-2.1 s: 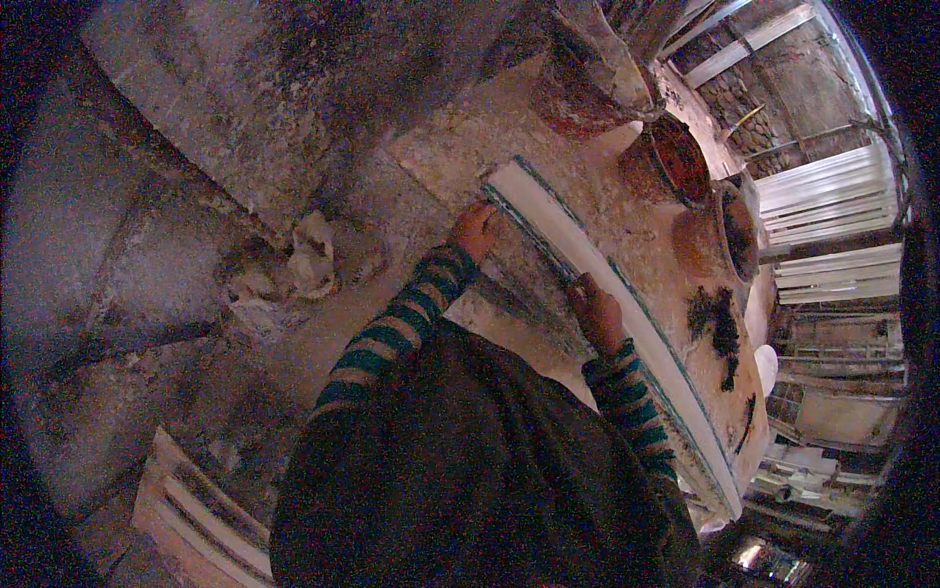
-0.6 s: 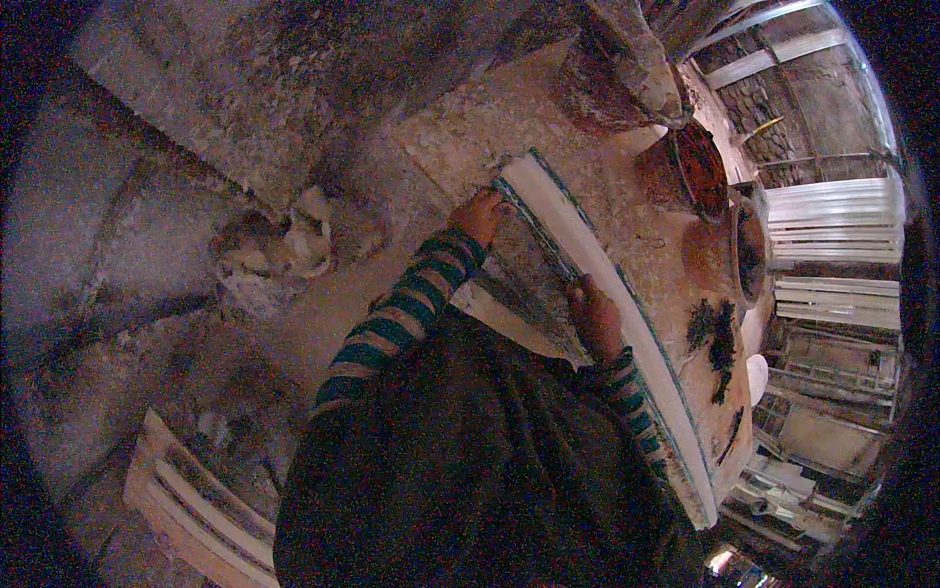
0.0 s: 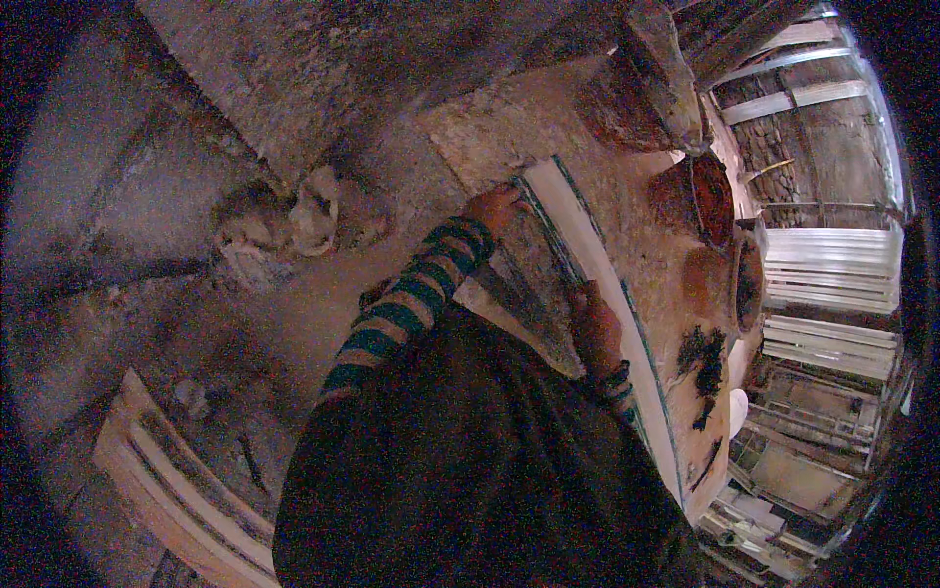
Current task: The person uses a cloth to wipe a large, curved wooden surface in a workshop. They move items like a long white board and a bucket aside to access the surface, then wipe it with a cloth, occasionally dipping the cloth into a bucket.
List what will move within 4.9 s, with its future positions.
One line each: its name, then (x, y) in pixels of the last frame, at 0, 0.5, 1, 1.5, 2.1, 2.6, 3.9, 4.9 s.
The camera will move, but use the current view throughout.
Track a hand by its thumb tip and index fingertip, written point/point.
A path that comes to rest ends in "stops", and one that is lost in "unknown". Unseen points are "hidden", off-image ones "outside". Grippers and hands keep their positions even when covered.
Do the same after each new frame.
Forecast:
dark-bladed hand scraper: (571, 275) (571, 279) (569, 271) (559, 279) (556, 287) (543, 289) (523, 288) hidden
left hand: (517, 203)/(522, 198) (518, 203)/(522, 199) (514, 205)/(517, 196) (514, 224)/(512, 221) (512, 219)/(504, 215) (505, 230)/(502, 223) (484, 243)/(476, 227) (500, 253)/(491, 246)
right hand: (576, 297)/(583, 289) (574, 300)/(578, 298) (570, 290)/(573, 283) (559, 294)/(565, 284) (563, 293)/(567, 289) (556, 307)/(560, 306) (532, 300)/(535, 295) (512, 276)/(519, 263)

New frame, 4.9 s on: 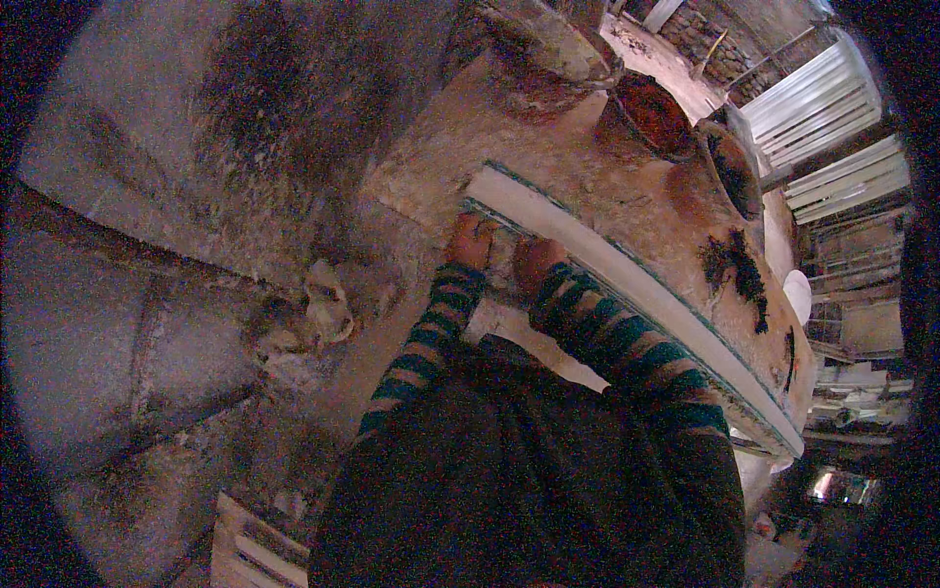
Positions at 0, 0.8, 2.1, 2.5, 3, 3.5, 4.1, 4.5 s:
dark-bladed hand scraper: hidden hidden (550, 270) (569, 303) (544, 316) (521, 309) (518, 320) (506, 317)
left hand: (494, 226)/(486, 225) (508, 249)/(494, 244) (506, 258)/(504, 235) (493, 272)/(489, 248) (486, 279)/(475, 249) (515, 337)/(514, 323) (523, 345)/(527, 339) (510, 350)/(517, 350)
right hand: (510, 237)/(514, 225) (540, 261)/(541, 255) (555, 272)/(554, 256) (576, 325)/(583, 311) (555, 338)/(553, 332) (540, 332)/(539, 330) (531, 342)/(532, 341) (527, 334)/(528, 334)

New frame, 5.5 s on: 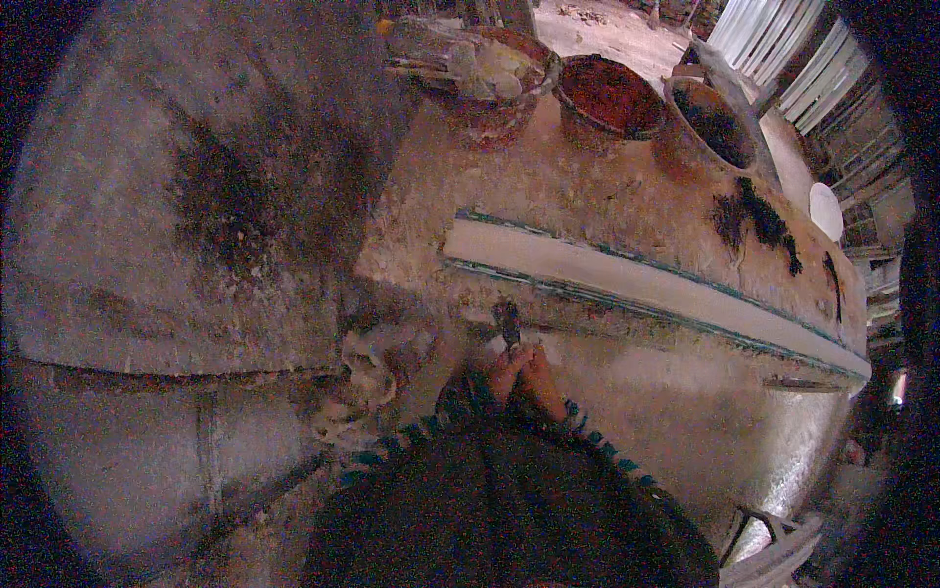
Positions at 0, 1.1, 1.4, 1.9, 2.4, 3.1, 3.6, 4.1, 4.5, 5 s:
dark-bladed hand scraper: (508, 326) (490, 342) (499, 360) (502, 353) (503, 341) (498, 352) (508, 348) (516, 347) (526, 368) (507, 360)
left hand: (518, 345)/(525, 342) (498, 369)/(500, 364) (498, 380)/(499, 376) (512, 377)/(514, 374) (508, 371)/(510, 369) (499, 378)/(501, 377) (509, 367)/(512, 369) (523, 370)/(522, 364) (521, 383)/(518, 370) (493, 334)/(475, 310)
right hand: (517, 356)/(517, 346) (485, 376)/(488, 370) (493, 388)/(496, 382) (505, 381)/(507, 376) (500, 365)/(500, 366) (490, 379)/(491, 379) (495, 366)/(500, 365) (505, 365)/(511, 362) (526, 394)/(533, 391) (508, 382)/(521, 377)

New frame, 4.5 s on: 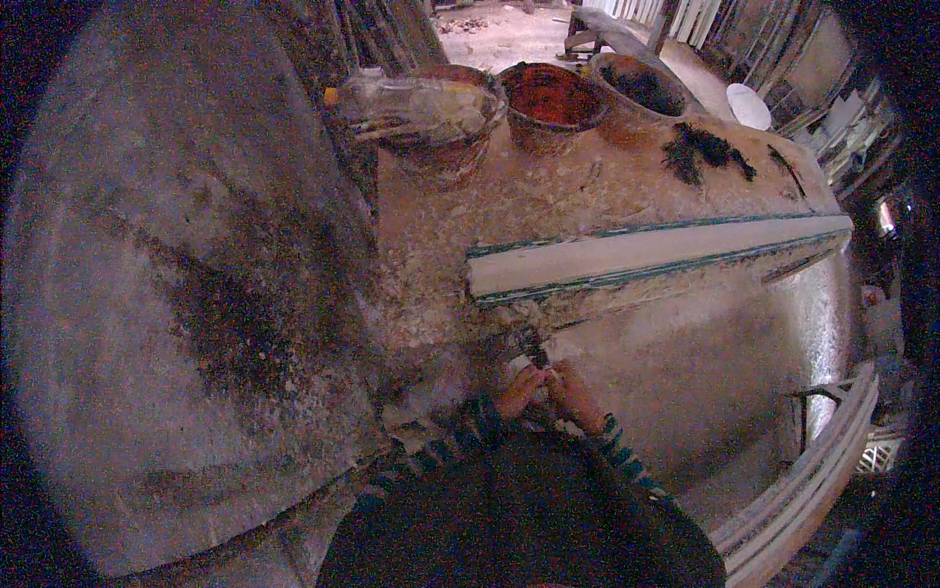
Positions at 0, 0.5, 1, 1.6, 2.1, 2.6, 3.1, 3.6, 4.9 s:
dark-bladed hand scraper: (535, 350) (511, 351) (503, 335) (492, 314) (479, 323) (475, 305) (476, 307) (480, 312) (468, 294)
flat pale plaster chunk: hidden (480, 328) (464, 320) (417, 264) (417, 264) (417, 264) (417, 264) (417, 264) hidden
left hand: (535, 367)/(527, 357) (489, 328)/(463, 312) (472, 328)/(461, 309) (459, 305)/(451, 298) (506, 347)/(507, 343) (501, 336)/(503, 334) (502, 331)/(506, 330) (500, 320)/(505, 321) (496, 318)/(496, 310)
right hand: (544, 373)/(550, 369) (522, 369)/(533, 360) (515, 356)/(521, 351) (509, 338)/(508, 341) (490, 349)/(495, 348) (485, 334)/(489, 334) (483, 338)/(487, 338) (482, 330)/(487, 329) (481, 318)/(486, 314)

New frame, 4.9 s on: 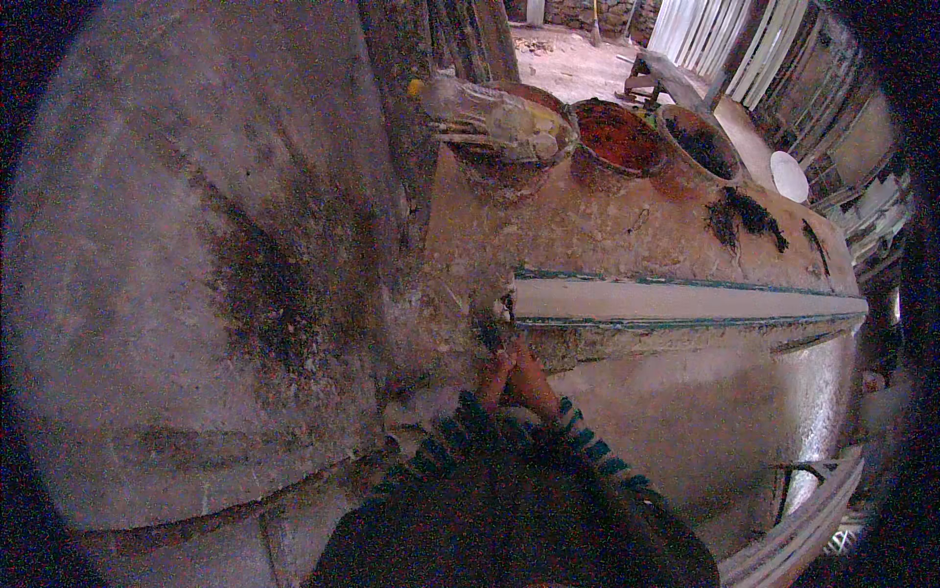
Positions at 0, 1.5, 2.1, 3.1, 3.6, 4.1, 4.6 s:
dark-bladed hand scraper: (493, 337) (610, 225) (627, 308) stops
handful of white plaster scraps: (501, 310) (408, 408) hidden hidden hidden hidden hidden
left hand: (513, 360)/(513, 351) (404, 419)/(393, 411) (424, 477)/(420, 469) (409, 411)/(412, 396) (413, 400)/(412, 391) (525, 443)/(497, 429) (532, 405)/(501, 391)
right hand: (499, 359)/(504, 354) (598, 243)/(595, 224) (463, 265)/(448, 248) (460, 359)/(442, 349) (496, 381)/(476, 375) (660, 359)/(657, 340) (700, 373)/(690, 328)

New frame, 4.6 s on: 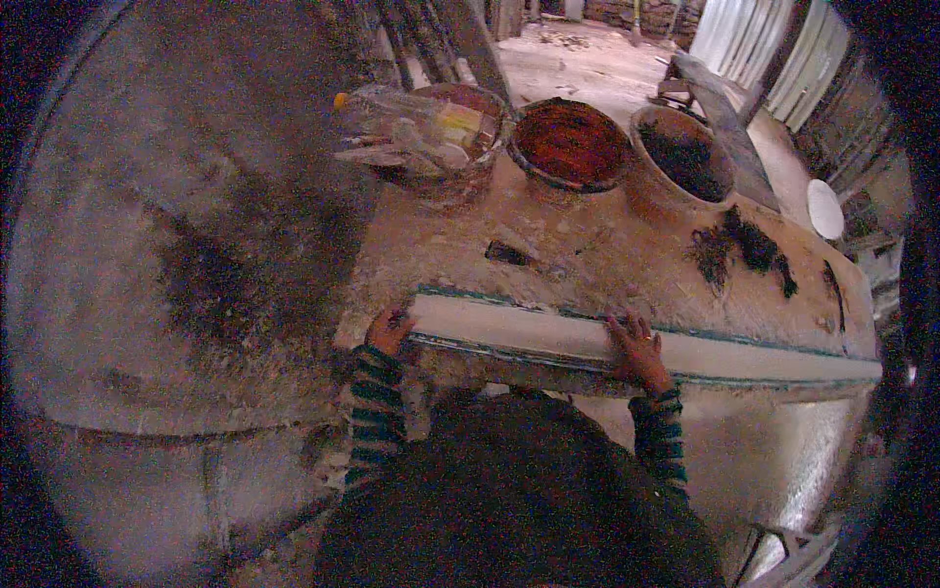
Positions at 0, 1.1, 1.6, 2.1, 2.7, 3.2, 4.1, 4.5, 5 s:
small white plaster sliver: (407, 318) (399, 323) (394, 334) (391, 340) (417, 325) (423, 345) (409, 366) (429, 329) (417, 318)
left hand: (413, 323)/(397, 302) (403, 326)/(403, 315) (400, 336)/(391, 328) (394, 344)/(391, 331) (420, 328)/(420, 316) (423, 348)/(425, 343) (416, 370)/(420, 363) (429, 333)/(426, 324) (423, 325)/(425, 312)
right hand: (606, 378)/(606, 319) (597, 371)/(603, 313) (589, 379)/(604, 320) (581, 382)/(604, 321) (434, 331)/(423, 295) (449, 340)/(428, 314) (432, 357)/(418, 328) (436, 345)/(427, 309) (436, 321)/(429, 288)

